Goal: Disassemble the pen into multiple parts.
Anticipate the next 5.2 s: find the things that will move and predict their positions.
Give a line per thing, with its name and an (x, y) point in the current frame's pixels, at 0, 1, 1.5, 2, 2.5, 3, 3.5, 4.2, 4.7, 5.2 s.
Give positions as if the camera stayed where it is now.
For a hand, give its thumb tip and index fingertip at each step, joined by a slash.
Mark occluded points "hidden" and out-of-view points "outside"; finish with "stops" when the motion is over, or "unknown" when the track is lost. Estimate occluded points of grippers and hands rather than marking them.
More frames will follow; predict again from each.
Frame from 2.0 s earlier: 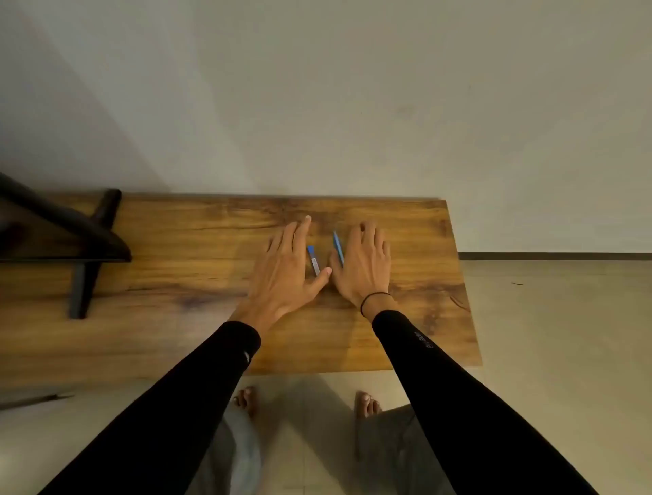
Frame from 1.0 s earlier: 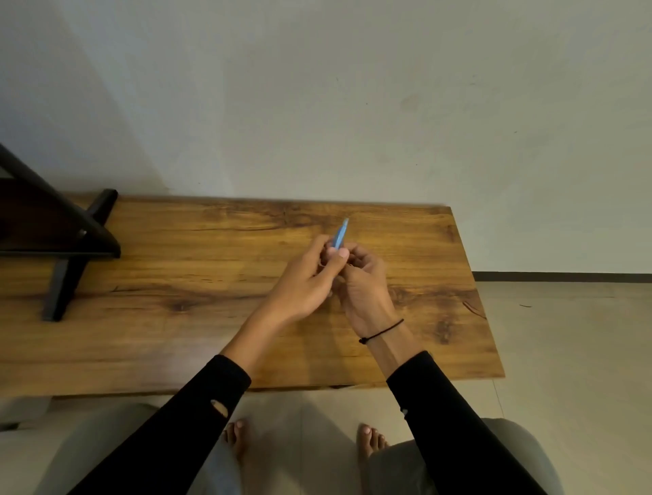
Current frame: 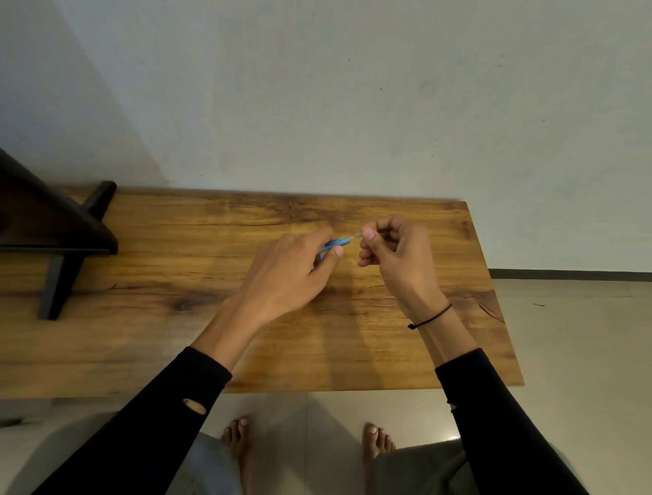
light blue mechanical pencil: (330, 246) (326, 245) (322, 244) (315, 244) (320, 252) (314, 240) (327, 242) (315, 235) (317, 235) (351, 251)
translucent purple lead tube: (318, 274) (318, 274) (318, 274) (318, 274) (316, 272) (320, 260) (327, 256) (318, 250) (323, 250) (360, 259)
small blue tube cap: hidden hidden hidden hidden (321, 259) (330, 252) (347, 245) (358, 268) (366, 283) (366, 283)
small clear blue pencil end cap: (358, 236) (365, 264) stops
tiny white pencil eraser: (350, 239) (349, 238) (360, 248) (370, 257) (379, 266) stops
left hand: (339, 244)/(331, 255) (337, 243)/(326, 252) (328, 242)/(316, 253) (320, 242)/(308, 254) (334, 271)/(303, 268) (321, 261)/(311, 267) (339, 254)/(316, 261) (329, 247)/(308, 247) (337, 247)/(322, 238) (368, 263)/(361, 246)
right hand: (366, 231)/(364, 234) (351, 242)/(350, 237) (379, 236)/(381, 244) (374, 260)/(387, 268) (389, 231)/(397, 245) (358, 234)/(364, 244) (348, 237)/(349, 248) (362, 279)/(373, 284) (372, 245)/(381, 268) (428, 223)/(364, 208)

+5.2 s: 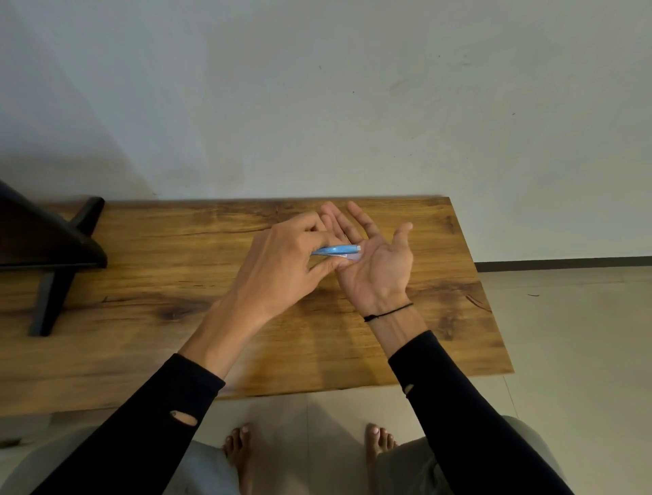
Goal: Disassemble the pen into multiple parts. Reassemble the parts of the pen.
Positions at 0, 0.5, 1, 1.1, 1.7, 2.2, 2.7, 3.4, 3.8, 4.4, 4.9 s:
light blue mechanical pencil: (332, 250) (334, 249) (295, 229) (296, 230) (316, 261) (310, 232) (337, 240) (333, 228) (316, 219) (325, 221) (325, 222)
translucent purple lead tube: (340, 256) (342, 255) (321, 237) (318, 240) (319, 273) hidden hidden hidden (313, 274) stops
left hand: (350, 260)/(343, 244) (345, 259)/(345, 238) (324, 238)/(325, 225) (323, 241)/(326, 230) (326, 272)/(318, 267) (346, 243)/(343, 238) (360, 251)/(352, 245) (342, 229)/(338, 234) (326, 220)/(323, 228) (331, 219)/(331, 218) (331, 221)/(334, 227)
right hand: (408, 218)/(346, 208) (413, 216)/(349, 206) (439, 211)/(376, 194) (446, 207)/(382, 189) (450, 200)/(388, 187) (446, 195)/(381, 186) (431, 189)/(367, 185) (397, 194)/(362, 195) (334, 223)/(333, 220) (359, 199)/(359, 204) (355, 203)/(355, 202)

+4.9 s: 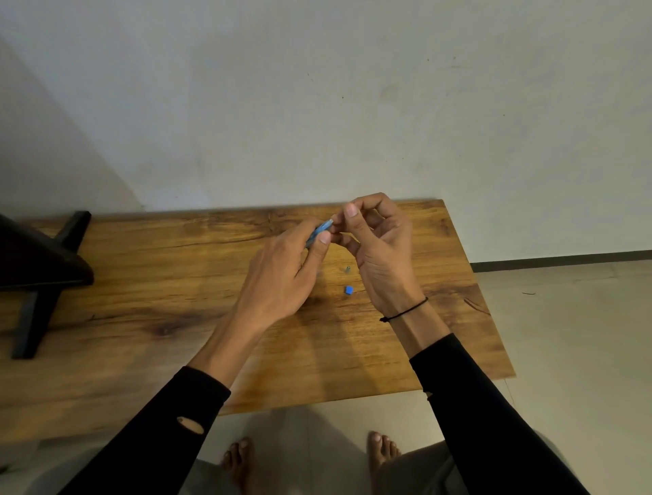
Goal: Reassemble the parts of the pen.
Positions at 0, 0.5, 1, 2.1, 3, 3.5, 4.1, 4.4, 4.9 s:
light blue mechanical pencil: (319, 231) (319, 230) (315, 230) (312, 232) (320, 239) (320, 239) (317, 237) (309, 236) (315, 245)
small clear blue pencil end cap: (346, 269) (346, 269) (346, 269) (346, 269) (346, 269) (346, 269) (346, 269) (346, 269) (340, 229)
tiny white pencil eraser: hidden hidden hidden hidden (338, 227) (337, 227) (333, 227) (325, 222) (329, 235)
left hand: (324, 229)/(328, 235) (325, 228)/(329, 229) (325, 229)/(328, 228) (319, 231)/(320, 239) (328, 240)/(323, 253) (327, 241)/(324, 253) (323, 238)/(321, 250) (318, 238)/(310, 252) (321, 246)/(310, 263)
right hand: (348, 210)/(348, 209) (342, 215)/(343, 212) (335, 225)/(334, 215) (369, 264)/(364, 266) (341, 225)/(337, 222) (340, 225)/(336, 222) (351, 225)/(348, 208) (355, 269)/(342, 256) (343, 228)/(345, 222)

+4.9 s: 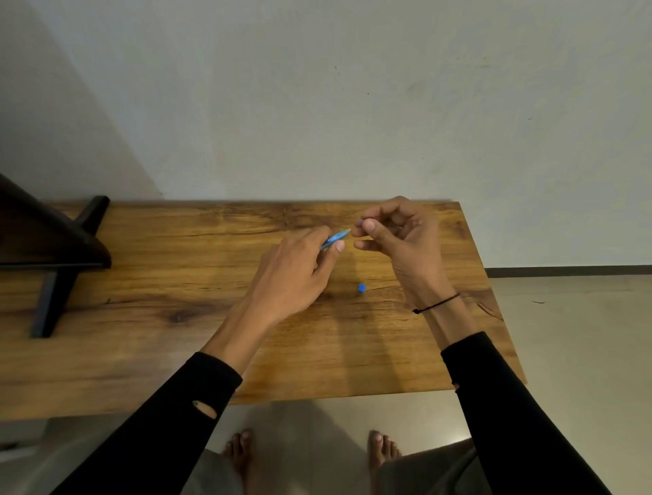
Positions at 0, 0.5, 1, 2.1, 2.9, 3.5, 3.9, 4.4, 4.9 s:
light blue mechanical pencil: (333, 240) (337, 239) (335, 241) (320, 248) (330, 246) (333, 249) (331, 248) (332, 246) (325, 237)
translucent purple lead tube: hidden hidden hidden (326, 274) (340, 268) (338, 272) (340, 269) (338, 267) (332, 258)
small blue tube cap: (362, 288) (362, 288) (362, 288) (362, 288) (357, 260) (355, 266) (356, 261) (353, 260) (343, 245)
small clear blue pencil end cap: (360, 225) (354, 231) (348, 237) (337, 236) (350, 233) (354, 239) (353, 237) (353, 235) (344, 222)
left hand: (340, 241)/(327, 257) (344, 240)/(330, 257) (344, 243)/(334, 249) (327, 274)/(317, 274) (337, 270)/(331, 265) (337, 271)/(329, 267) (338, 269)/(330, 265) (340, 266)/(333, 261) (338, 257)/(329, 256)
right hand: (363, 224)/(365, 218) (359, 229)/(359, 223) (349, 236)/(349, 226) (369, 287)/(358, 285) (362, 266)/(361, 256) (358, 272)/(360, 262) (359, 267)/(367, 258) (354, 267)/(365, 260) (344, 251)/(353, 241)

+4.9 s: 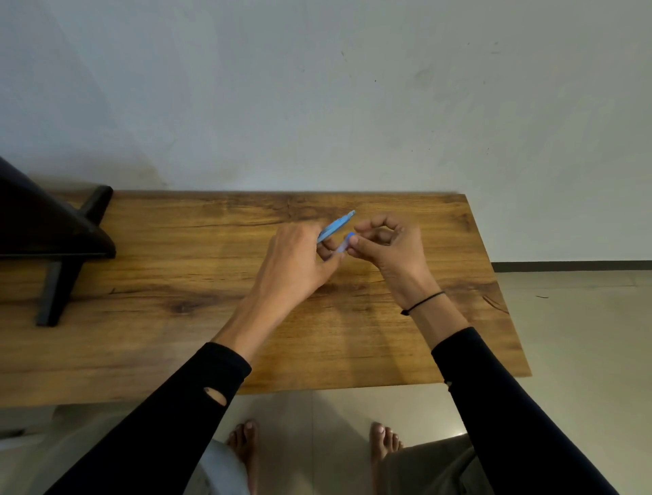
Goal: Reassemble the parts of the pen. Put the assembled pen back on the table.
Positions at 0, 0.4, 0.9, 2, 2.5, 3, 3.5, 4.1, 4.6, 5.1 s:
light blue mechanical pencil: (332, 229) (319, 232) (323, 234) (447, 208) (495, 169) hidden hidden hidden hidden hidden
translucent purple lead tube: (341, 248) (317, 259) (316, 256) (318, 254) (318, 249) hidden hidden hidden hidden hidden
small blue tube cap: (350, 237) (319, 248) (319, 246) hidden hidden hidden hidden hidden hidden hidden
small clear blue pencil end cap: (351, 213) (332, 218) (337, 222) (495, 180) (570, 133) hidden hidden hidden hidden hidden
left hand: (345, 248)/(336, 247) (319, 261)/(312, 266) (327, 253)/(311, 266) (330, 257)/(341, 248) (330, 252)/(337, 247) unknown
right hand: (350, 243)/(359, 233) (347, 242)/(348, 239) (354, 236)/(351, 236) (495, 173)/(470, 203) (561, 125)/(538, 169) unknown

